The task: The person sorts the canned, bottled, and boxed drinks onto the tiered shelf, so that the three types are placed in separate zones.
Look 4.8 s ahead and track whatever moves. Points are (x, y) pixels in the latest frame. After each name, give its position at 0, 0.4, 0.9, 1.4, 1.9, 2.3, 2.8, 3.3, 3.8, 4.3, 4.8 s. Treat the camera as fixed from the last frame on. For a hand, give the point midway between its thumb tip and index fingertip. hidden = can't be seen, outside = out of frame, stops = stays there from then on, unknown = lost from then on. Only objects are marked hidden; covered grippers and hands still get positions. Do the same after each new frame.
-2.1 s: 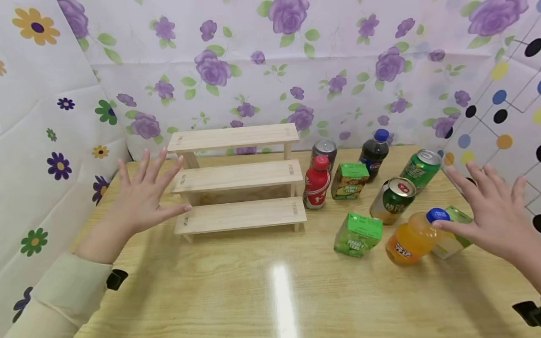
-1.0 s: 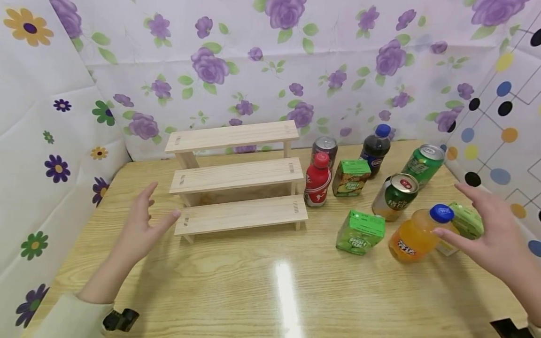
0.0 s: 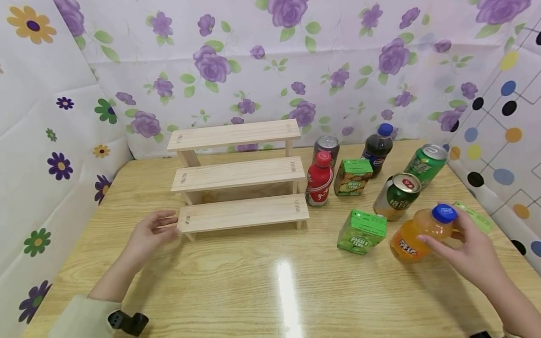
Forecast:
orange Fanta bottle with blue cap: (420, 235) (420, 235) (418, 234) (432, 220) (442, 187) (433, 156) (386, 118) (320, 99) (273, 88) (224, 85) (200, 101)
right hand: (420, 221) (419, 223) (418, 223) (429, 206) (439, 170) (434, 135) (385, 100) (316, 80) (270, 64) (221, 64) (194, 82)

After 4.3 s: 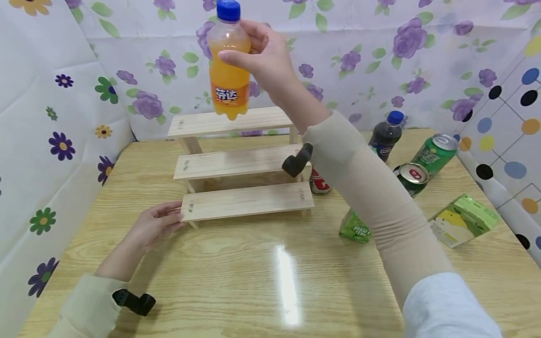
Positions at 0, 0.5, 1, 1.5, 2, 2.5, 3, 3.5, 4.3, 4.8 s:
orange Fanta bottle with blue cap: (229, 67) (203, 84) (200, 89) stops
red and white soda bottle: (319, 182) (319, 182) (319, 182) (319, 182) (319, 182) (319, 182) (319, 182) (319, 182) (319, 182) (333, 170)
right hand: (226, 43) (197, 63) (192, 67) (187, 68) (206, 61) (263, 51) (302, 84) (326, 116) (324, 154) (321, 159)

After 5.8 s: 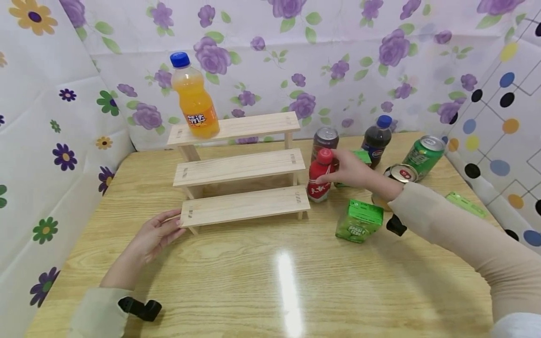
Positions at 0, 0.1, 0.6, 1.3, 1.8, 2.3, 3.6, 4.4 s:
red and white soda bottle: (320, 176) (321, 177) (325, 167) (330, 133) (314, 112) (281, 90) (235, 93) (233, 92)
right hand: (312, 168) (313, 169) (315, 157) (319, 122) (306, 98) (275, 77) (224, 81) (222, 80)

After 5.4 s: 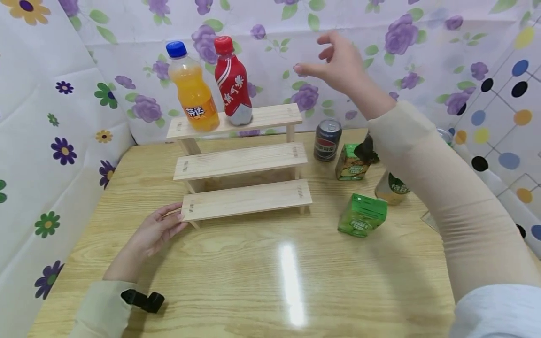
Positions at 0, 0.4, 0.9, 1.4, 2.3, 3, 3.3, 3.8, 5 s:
Pepsi bottle with blue cap: (378, 129) (378, 129) (378, 129) (378, 129) (380, 133) (383, 136) (381, 138) (385, 130) (368, 87)
right hand: (302, 56) (344, 63) (377, 81) (380, 103) (375, 127) (375, 130) (373, 132) (379, 126) (367, 78)

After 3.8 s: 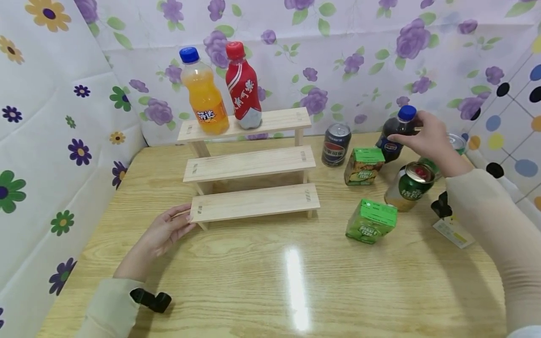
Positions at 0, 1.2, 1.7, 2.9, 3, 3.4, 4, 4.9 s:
Pepsi bottle with blue cap: (396, 134) (381, 90) (353, 69) (289, 83) stops
right hand: (389, 130) (378, 82) (351, 54) (283, 69) (281, 72) (279, 70) (295, 74) (350, 134)

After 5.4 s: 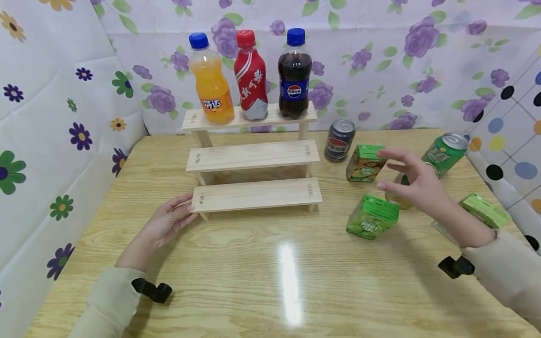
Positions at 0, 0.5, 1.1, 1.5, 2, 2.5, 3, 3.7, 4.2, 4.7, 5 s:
green grape juice box: (372, 218) (372, 218) (373, 217) (372, 217) (370, 216) (365, 202) (335, 184) (287, 153) (257, 140) (232, 138) (220, 139)
right hand: (371, 167) (376, 197) (378, 211) (379, 215) (377, 209) (371, 194) (342, 172) (293, 141) (264, 128) (238, 126) (227, 128)

